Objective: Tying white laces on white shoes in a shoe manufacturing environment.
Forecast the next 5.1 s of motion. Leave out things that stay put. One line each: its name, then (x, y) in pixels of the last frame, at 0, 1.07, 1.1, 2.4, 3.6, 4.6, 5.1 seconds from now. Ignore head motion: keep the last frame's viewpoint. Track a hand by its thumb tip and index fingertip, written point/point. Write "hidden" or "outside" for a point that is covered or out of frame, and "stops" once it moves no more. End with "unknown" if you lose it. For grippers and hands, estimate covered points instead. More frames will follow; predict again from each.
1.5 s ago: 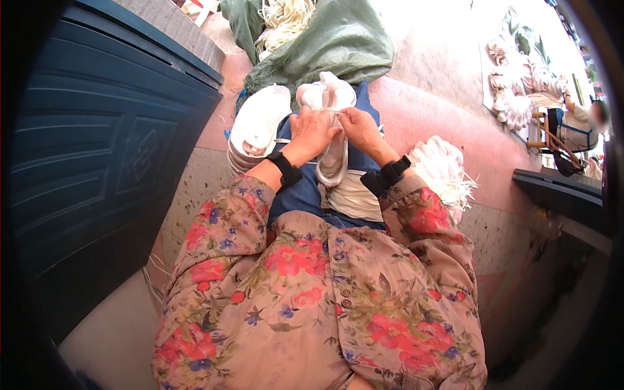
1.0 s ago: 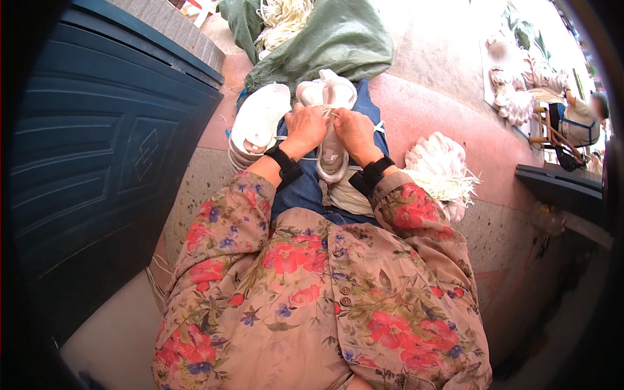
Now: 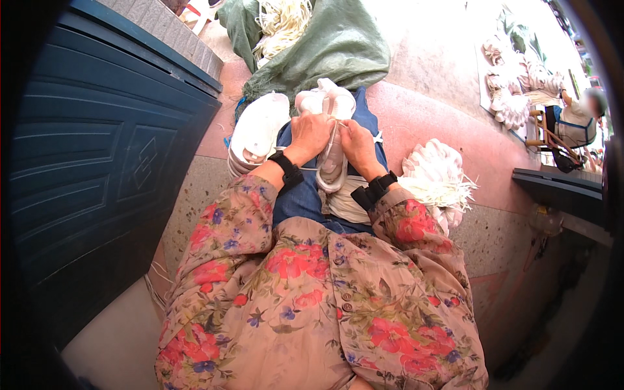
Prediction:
white shoelace: (337, 121) (331, 119) (331, 119) (350, 134) (438, 128) (360, 126) (351, 125)
left hand: (332, 122)/(326, 119) (335, 158)/(343, 144) (338, 161)/(346, 148) (336, 143)/(336, 141) (344, 118)/(341, 110) (328, 127)/(327, 95) (325, 126)/(328, 101)
right hand: (342, 127)/(343, 125) (351, 173)/(356, 172) (354, 173)/(358, 174) (354, 153)/(347, 151) (554, 144)/(556, 129) (405, 119)/(395, 109) unknown

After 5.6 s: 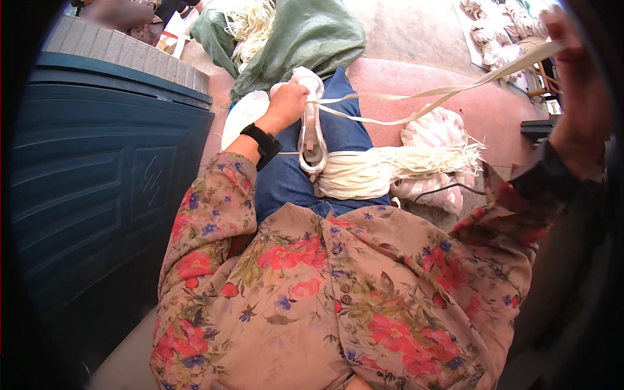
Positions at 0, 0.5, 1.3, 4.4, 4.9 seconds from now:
white shoelace: (323, 107) (319, 108) (338, 113) hidden hidden
white shoe upper: (311, 123) (313, 123) (313, 122) (312, 121) (305, 106)
left hand: (305, 98)/(305, 94) (308, 104)/(313, 94) (306, 105)/(317, 94) (311, 117)/(305, 102) (333, 124)/(329, 109)

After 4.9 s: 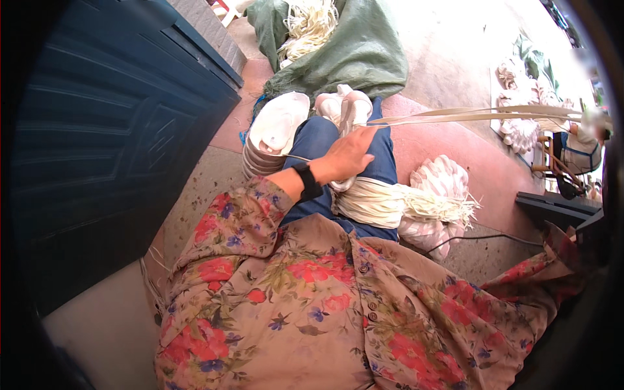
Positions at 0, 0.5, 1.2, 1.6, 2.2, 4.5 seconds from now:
white shoelace: hidden (362, 128) (354, 130) (350, 130) (351, 130) (461, 146)
white shoe upper: (351, 125) (351, 142) stops
left hand: (374, 151)/(374, 136) (196, 49)/(188, 59) (332, 132)/(335, 135) (335, 140)/(334, 143) (344, 133)/(338, 134) (373, 124)/(372, 119)

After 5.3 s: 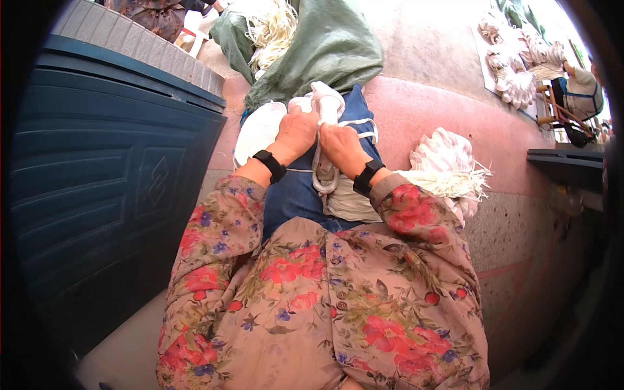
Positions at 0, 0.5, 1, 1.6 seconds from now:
white shoelace: (343, 123) (420, 112) (329, 127) (328, 129)
left hand: (313, 123)/(313, 119) (312, 130)/(310, 127) (186, 64)/(180, 76) (300, 121)/(304, 133)

